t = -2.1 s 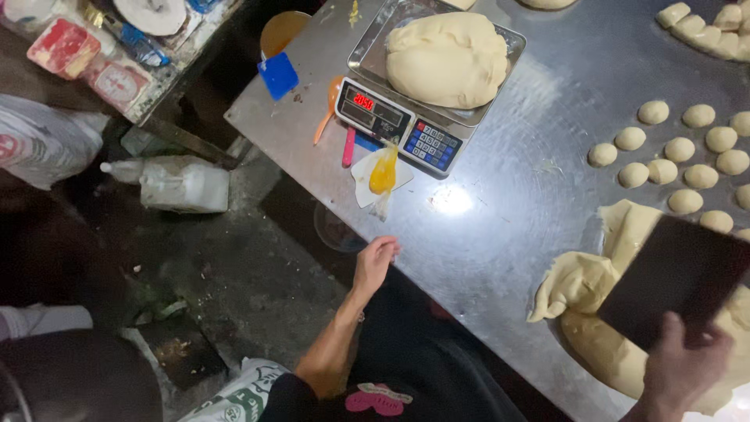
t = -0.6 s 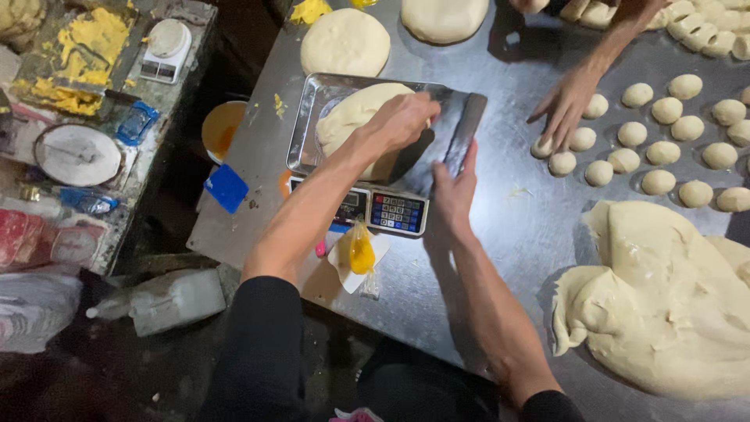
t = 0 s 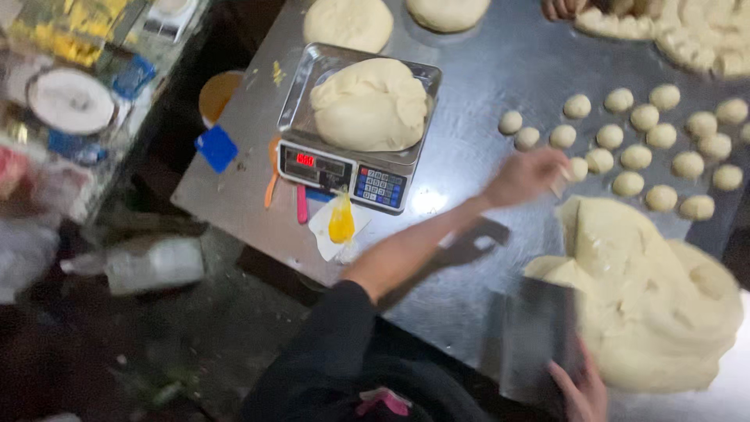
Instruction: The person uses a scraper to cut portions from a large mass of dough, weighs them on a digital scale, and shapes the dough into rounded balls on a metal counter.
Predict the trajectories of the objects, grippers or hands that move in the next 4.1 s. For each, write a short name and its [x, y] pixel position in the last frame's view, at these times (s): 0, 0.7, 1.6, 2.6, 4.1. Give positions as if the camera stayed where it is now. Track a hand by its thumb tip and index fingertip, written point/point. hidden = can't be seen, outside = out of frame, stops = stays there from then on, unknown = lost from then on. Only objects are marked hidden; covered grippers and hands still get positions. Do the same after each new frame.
metal dough scraper: [540, 340] [638, 296] [601, 262] stops
large dough portion: [368, 105] [368, 105] [351, 96] [346, 79] [447, 275]
small dough scrap: [564, 173] [536, 237] stops
left hand: [565, 168]/[573, 161] [479, 322]/[487, 299] [296, 137]/[292, 118] [333, 136]/[324, 107] [417, 302]/[395, 264]
right hand: [550, 363]/[574, 331] [638, 331]/[665, 305] [351, 94]/[337, 64] [372, 43]/[376, 31] [443, 278]/[472, 230]

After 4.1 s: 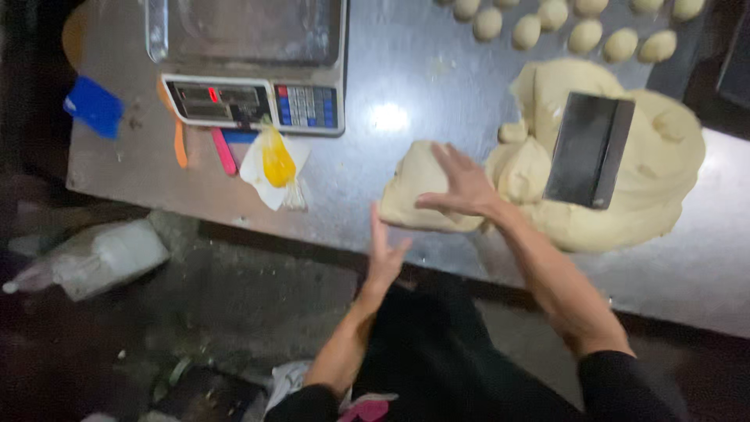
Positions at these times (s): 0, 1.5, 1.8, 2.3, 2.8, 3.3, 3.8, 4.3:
large dough portion: [429, 190] [415, 183] [418, 176] [440, 149] [427, 196] [446, 204] [421, 219] [424, 197]
left hand: [404, 226]/[371, 193] [435, 209]/[424, 170] [388, 153]/[386, 148] [377, 131]/[413, 122] [371, 163]/[400, 141] [425, 206]/[430, 188] [373, 187]/[345, 166] [450, 227]/[449, 186]
right hand: [425, 194]/[445, 136] [434, 192]/[445, 170] [457, 152]/[465, 152] [488, 139]/[451, 128] [478, 169]/[482, 134] [496, 188]/[485, 155] [452, 209]/[463, 170] [408, 220]/[401, 195]

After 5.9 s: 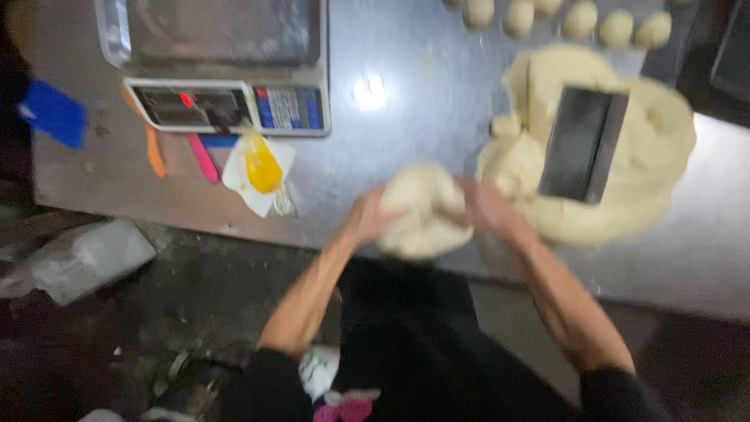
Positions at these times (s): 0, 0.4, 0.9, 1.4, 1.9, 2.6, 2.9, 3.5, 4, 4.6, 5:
metal dough scraper: [582, 144] [582, 144] [582, 144] [582, 144] [580, 146] [568, 128] [540, 127] [594, 180] [543, 123] stops
large dough portion: [423, 212] [419, 239] outside outside outside stops
large dough portion: hidden hidden hidden hidden hidden [545, 193] [566, 221] [525, 210] [469, 205] [531, 256] [313, 47]
left hand: [406, 221]/[395, 190] [399, 225]/[390, 200] [259, 163]/[251, 133] [264, 261]/[266, 257] [374, 174]/[374, 153] [535, 196]/[525, 172] [527, 246]/[518, 213] [507, 208]/[510, 188] [439, 192]/[426, 157] [513, 278]/[519, 223] [287, 71]/[287, 48]
right hand: [438, 214]/[447, 191] [421, 240]/[418, 215] outside outside [586, 146]/[611, 155] [561, 146]/[568, 133] [537, 145]/[542, 128] [571, 191]/[589, 177] [520, 121]/[537, 110] [555, 236]/[515, 220] [346, 28]/outside

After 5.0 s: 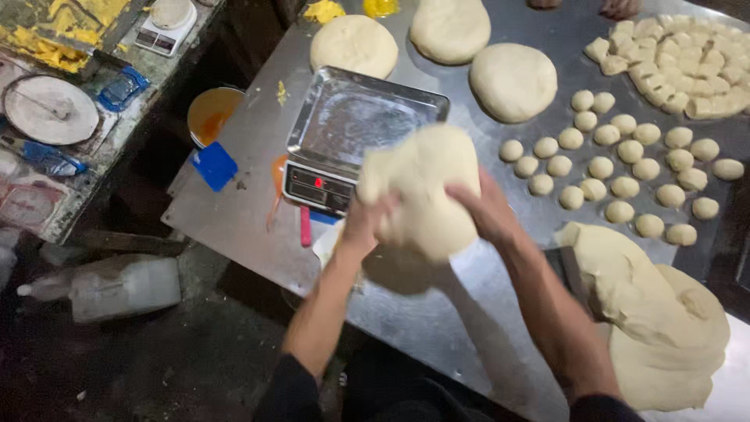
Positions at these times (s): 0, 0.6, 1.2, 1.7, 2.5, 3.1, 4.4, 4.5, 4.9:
metal dough scraper: [568, 281] [560, 292] [552, 302] [578, 254] [355, 200] [629, 381] [468, 183] [517, 188] [680, 339]
large dough portion: [422, 191] [381, 139] [380, 130] stops
left hand: [398, 198]/[398, 183] [355, 134]/[333, 109] [450, 336]/[445, 300] [417, 231]/[412, 213] [377, 114]/[380, 102] [566, 241]/[573, 230] [383, 113]/[383, 95] [398, 138]/[399, 117] [534, 286]/[534, 267]
right hand: [451, 190]/[447, 166] [433, 151]/[453, 118] [563, 315]/[582, 322] [571, 292]/[592, 260] [372, 214]/[388, 182] [621, 407]/[660, 397] [481, 215]/[512, 188] [519, 231]/[557, 203] [631, 356]/[686, 350]

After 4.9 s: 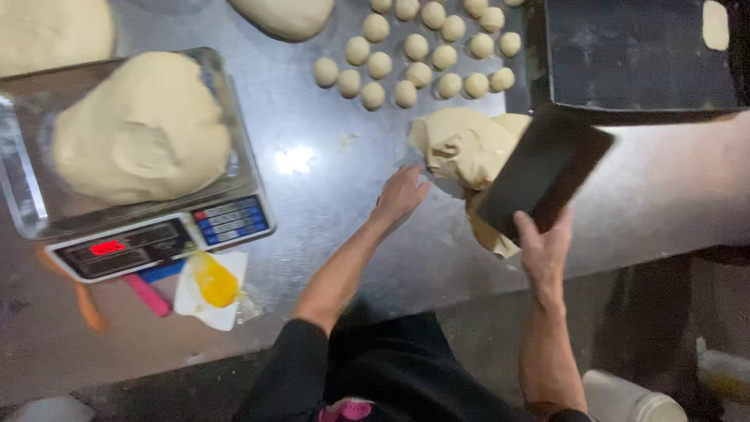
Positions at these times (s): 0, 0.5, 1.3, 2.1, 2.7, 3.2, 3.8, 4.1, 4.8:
metal dough scraper: [545, 178] [459, 150] [549, 151] [505, 164] stops
left hand: [423, 182]/[415, 164] [424, 176]/[420, 173] [135, 183]/[107, 173] [221, 385]/[212, 377] [166, 366]/[156, 356] [233, 253]/[223, 233] [263, 227]/[265, 213] [205, 208]/[186, 195] [165, 99]/[93, 73]
right hand: [518, 211]/[551, 181] [470, 178]/[467, 136] [547, 158]/[565, 143] [335, 232]/[319, 225] [227, 204]/[213, 194] [205, 157]/[202, 152] [226, 206]/[197, 191] [195, 153]/[179, 133] [415, 149]/[414, 122]

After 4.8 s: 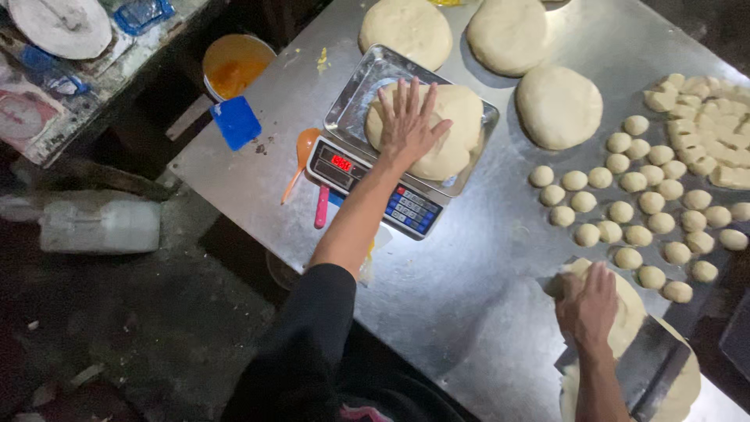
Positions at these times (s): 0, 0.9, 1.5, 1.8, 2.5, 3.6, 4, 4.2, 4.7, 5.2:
large dough portion: [428, 131] [428, 131] [428, 131] [431, 115] [484, 93] [407, 347] [486, 305] [488, 290] [421, 349] [480, 315]
left hand: [448, 123]/[429, 83] [259, 351]/[266, 349] [221, 254]/[227, 245] [350, 167]/[351, 155] [409, 156]/[407, 133] [407, 343]/[402, 317] [441, 312]/[427, 276] [504, 281]/[491, 257] [450, 338]/[441, 318] [490, 293]/[483, 274]
right hand: [567, 284]/[579, 267] [400, 194]/[399, 176] [399, 152]/[393, 122] [392, 121]/[392, 98] [519, 55]/[521, 38] [450, 354]/[447, 344] [512, 304]/[552, 286] [518, 279]/[551, 260] [476, 355]/[468, 355] [503, 283]/[528, 271]

